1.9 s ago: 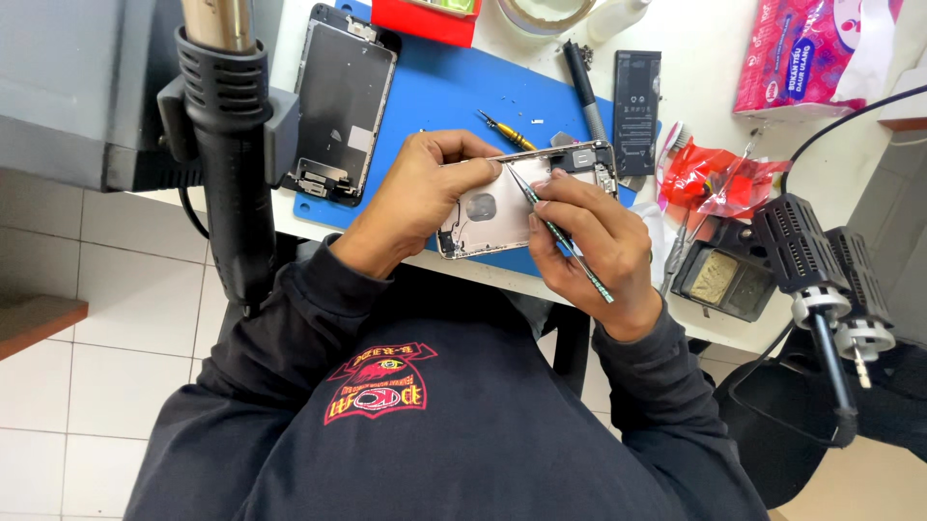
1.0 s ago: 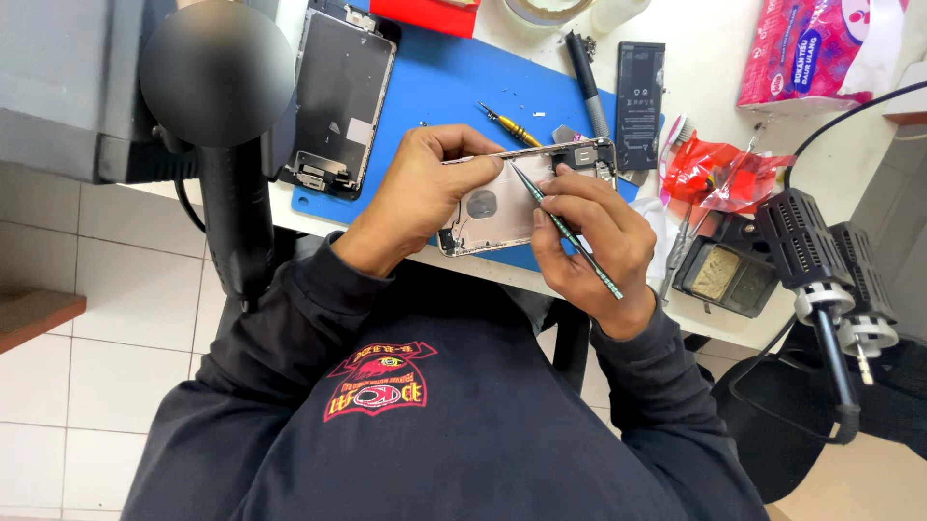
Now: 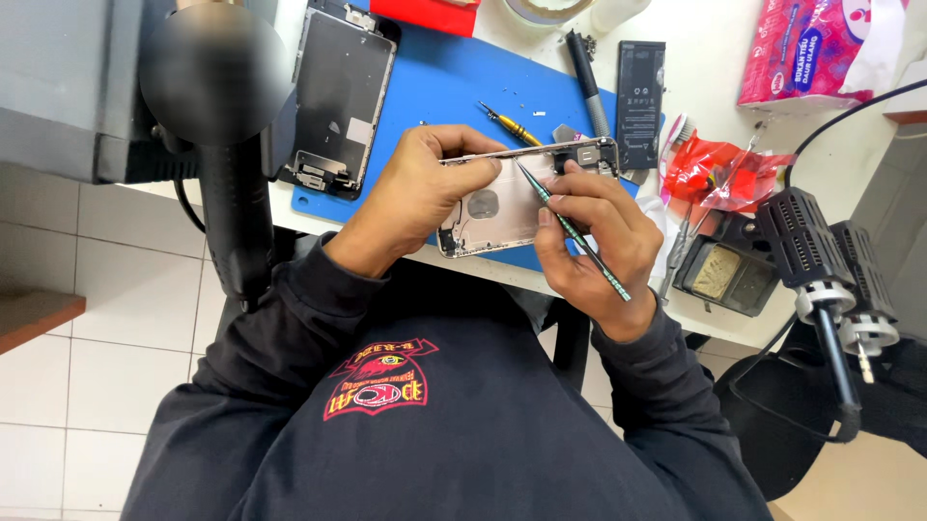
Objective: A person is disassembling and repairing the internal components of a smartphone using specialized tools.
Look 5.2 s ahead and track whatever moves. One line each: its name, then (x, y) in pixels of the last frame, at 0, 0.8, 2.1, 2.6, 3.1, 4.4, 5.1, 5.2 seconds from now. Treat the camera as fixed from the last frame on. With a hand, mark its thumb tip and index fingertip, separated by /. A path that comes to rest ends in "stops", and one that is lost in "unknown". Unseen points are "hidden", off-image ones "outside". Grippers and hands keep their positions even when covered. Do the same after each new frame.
green metal tweezers: (574, 233) (561, 232) (552, 243) stops
left hand: (494, 169)/(509, 149) (489, 173)/(506, 151) (492, 169)/(504, 153) (495, 172)/(507, 158) (492, 173)/(508, 158) (485, 174)/(508, 157) (484, 138)/(505, 153) (478, 136)/(504, 151)
right hand: (544, 201)/(551, 203) (532, 206)/(537, 207) (524, 216)/(525, 219) (526, 216)/(525, 224) (536, 213)/(534, 218) stops

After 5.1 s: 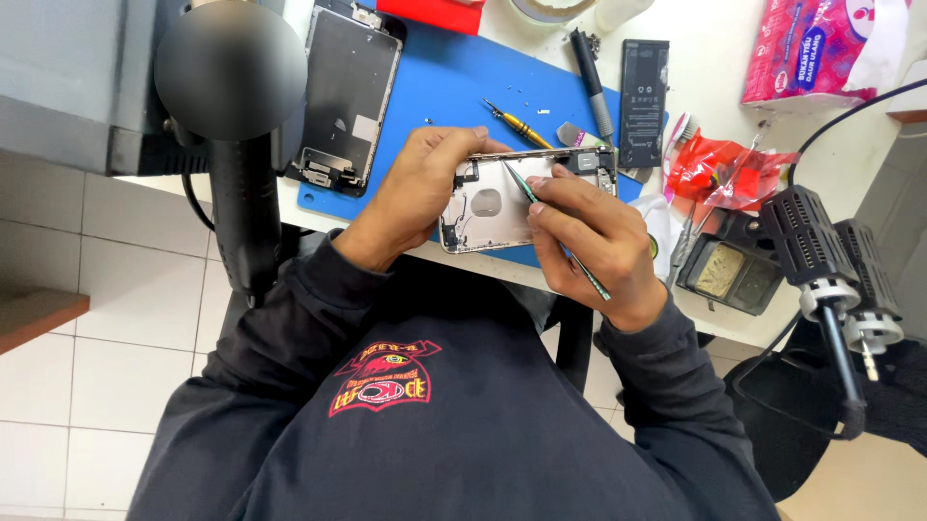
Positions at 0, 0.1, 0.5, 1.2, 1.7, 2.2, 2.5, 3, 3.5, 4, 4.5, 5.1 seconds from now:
silver phone rear housing: (526, 200) (525, 200) (522, 194) (523, 190) (521, 194) (524, 190) (515, 137) (477, 112) (465, 132) (489, 172) (493, 213) (490, 210)
green metal tweezers: (558, 233) (558, 233) (614, 215) (622, 212) (617, 212) (625, 209) (686, 190) (604, 237) (541, 233) (589, 275) (535, 267) (528, 267)
phone logic board: hidden hidden hidden hidden hidden hidden (545, 203) (545, 203) (523, 207) (542, 231) (498, 225) (494, 224)
left hand: (489, 137)/(510, 152) (484, 135)/(509, 150) (475, 143)/(499, 147) (475, 145)/(501, 144) (467, 145)/(495, 137) (463, 140)/(491, 121) (449, 90)/(455, 61) (395, 82)/(394, 54) (357, 91)/(383, 52) (412, 115)/(437, 114) (439, 129)/(456, 134) (440, 128)/(456, 128)
right hand: (535, 213)/(532, 214) (535, 214)/(533, 213) (587, 193)/(596, 185) (591, 190)/(598, 189) (588, 191)/(599, 186) (597, 189)/(596, 166) (663, 184)/(657, 127) (565, 194)/(577, 176) (538, 208)/(538, 197) (544, 238)/(553, 216) (506, 232)/(509, 215) (502, 235)/(504, 209)

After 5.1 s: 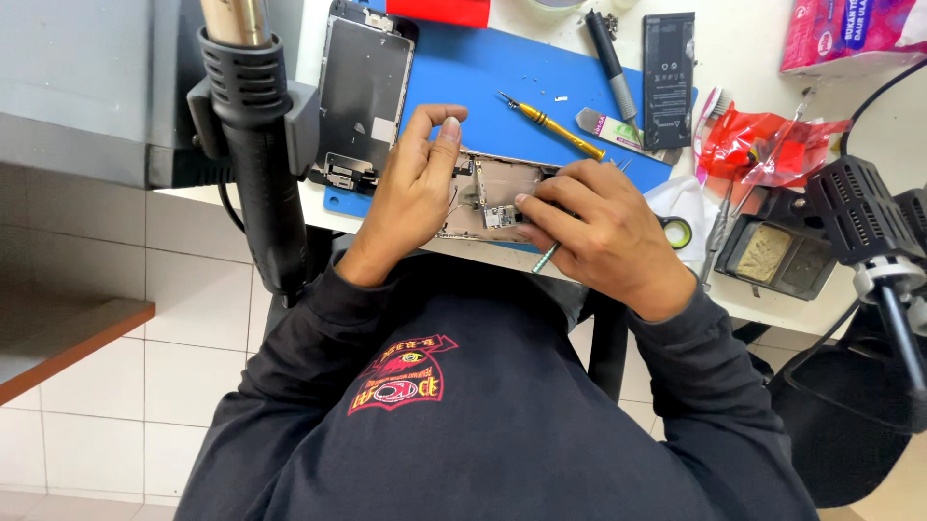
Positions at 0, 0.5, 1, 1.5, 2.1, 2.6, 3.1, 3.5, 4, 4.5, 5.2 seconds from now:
silver phone rear housing: (507, 203) (513, 191) (512, 187) (512, 184) (509, 190) stops
green metal tweezers: (547, 258) (575, 230) (601, 204) (601, 204) (569, 215) (561, 219) (552, 214) stops
phone logic board: (508, 216) (546, 172) (548, 167) (543, 160) (510, 167) (502, 172) (499, 166) stops
left hand: (452, 123)/(469, 122) (443, 118)/(466, 110) (441, 119)/(464, 110) (440, 118)/(464, 105) (446, 117)/(454, 85) stops
right hand: (519, 227)/(520, 200) (570, 175)/(558, 165) (554, 181)/(559, 157) (552, 174)/(563, 151) (520, 186)/(530, 161) (517, 187)/(523, 164) (517, 175)/(516, 158) stops

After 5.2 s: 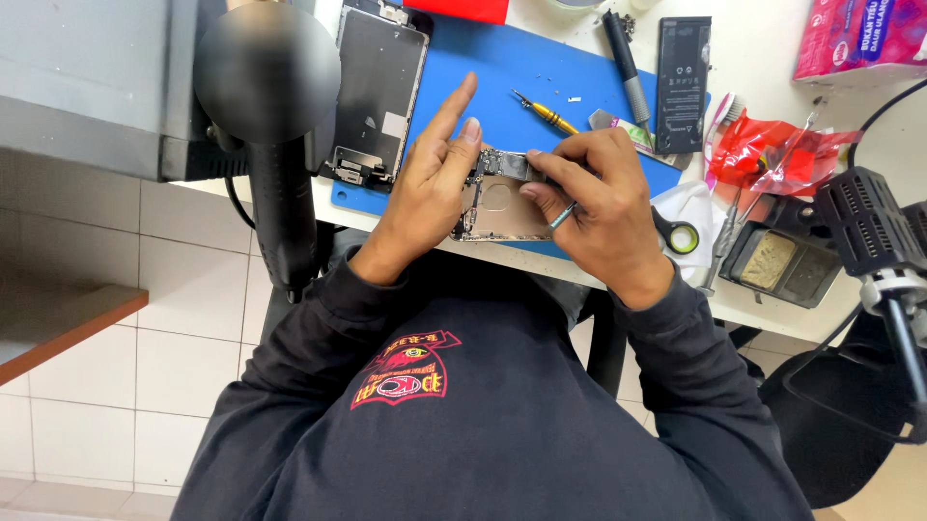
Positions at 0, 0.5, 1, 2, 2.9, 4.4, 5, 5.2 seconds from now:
silver phone rear housing: (519, 197) (520, 199) (521, 200) (523, 201) (523, 204) (532, 193) (551, 189) (546, 187)
green metal tweezers: (562, 216) (559, 218) (567, 213) (569, 210) (567, 211) (573, 203) (652, 203) (640, 195)
phone logic board: (514, 165) (513, 167) (513, 169) (517, 174) (515, 174) (534, 162) (551, 153) (547, 151)
left hand: (475, 127)/(472, 76) (476, 128)/(475, 77) (478, 128)/(475, 76) (478, 130)/(475, 75) (479, 133)/(480, 77) (498, 116)/(506, 78) (498, 101)/(508, 71) (497, 101)/(506, 66)
right hand: (528, 177)/(533, 154) (521, 179)/(530, 158) (523, 182)/(533, 163) (530, 183)/(534, 167) (531, 180)/(533, 166) (526, 179)/(545, 147) (595, 172)/(599, 148) (590, 165)/(595, 150)

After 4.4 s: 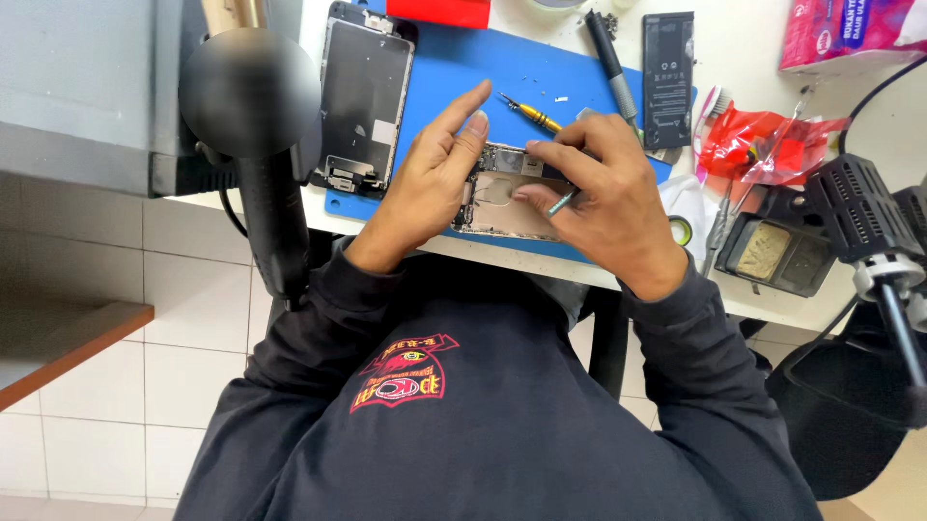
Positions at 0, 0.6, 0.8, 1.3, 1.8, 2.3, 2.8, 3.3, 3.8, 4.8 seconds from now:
silver phone rear housing: (521, 194) (539, 189) (535, 187) (531, 186) (534, 188) (531, 189) (537, 190) (541, 196) stops
green metal tweezers: (562, 203) (639, 199) (628, 192) (611, 192) (609, 200) (602, 212) (621, 207) (636, 201) (633, 195) hidden
phone logic board: (521, 164) (538, 154) (533, 152) (529, 153) (529, 160) (526, 160) (532, 158) (536, 164) stops
left hand: (483, 120)/(491, 82) (482, 106)/(492, 75) (481, 105)/(490, 71) (478, 104)/(486, 67) (516, 170)/(492, 57) (511, 170)/(495, 65) (514, 165)/(497, 67) (514, 171)/(503, 80) (517, 166)/(506, 83) (520, 173)/(507, 87)
right hand: (514, 181)/(531, 148) (582, 171)/(585, 147) (577, 164)/(581, 149) (566, 170)/(573, 148) (563, 171)/(574, 154) (562, 168)/(570, 157) (570, 178)/(597, 159) (597, 165)/(595, 154) (606, 156)/(602, 155) (606, 162)/(601, 166)

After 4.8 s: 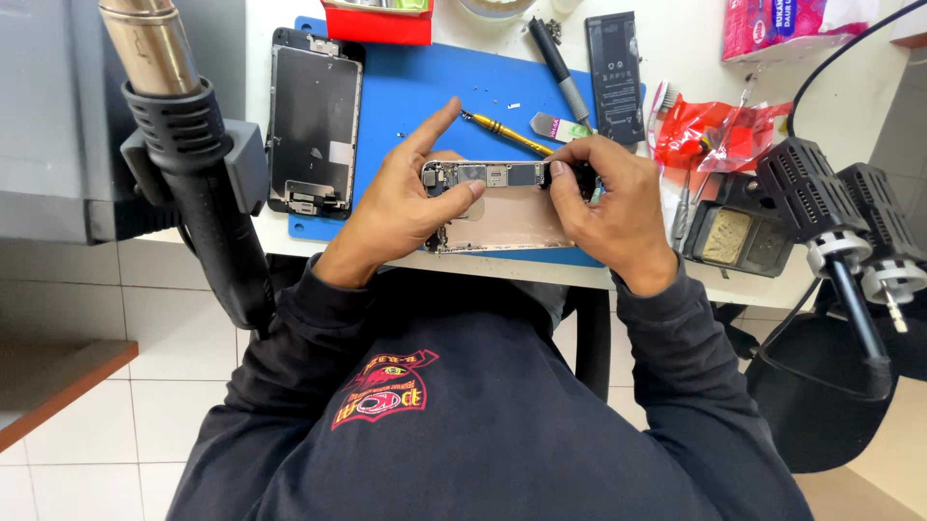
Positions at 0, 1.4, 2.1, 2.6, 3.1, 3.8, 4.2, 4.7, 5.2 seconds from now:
silver phone rear housing: (507, 205) (505, 209) (504, 179) (494, 180) (494, 185) (496, 186) (498, 184) (494, 182) (481, 182)
green metal tweezers: hidden (564, 185) (588, 165) (585, 174) (591, 180) (595, 169) (597, 163) (590, 164) (571, 179)
phone logic board: (497, 175) (491, 183) (512, 140) (503, 141) (504, 146) (508, 145) (509, 143) (506, 141) (495, 146)
left hand: (479, 183)/(460, 99) (476, 187)/(460, 86) (444, 167)/(460, 99) (455, 166)/(460, 101) (460, 160)/(463, 108) (457, 159)/(456, 102) (451, 164)/(458, 102) (444, 159)/(448, 96) (440, 156)/(444, 100)
right hand: (561, 166)/(557, 170) (510, 182)/(520, 152) (531, 147)/(536, 149) (522, 153)/(528, 154) (527, 160)/(533, 164) (525, 157)/(531, 156) (528, 157)/(533, 150) (525, 157)/(530, 151) (509, 146)/(528, 128)

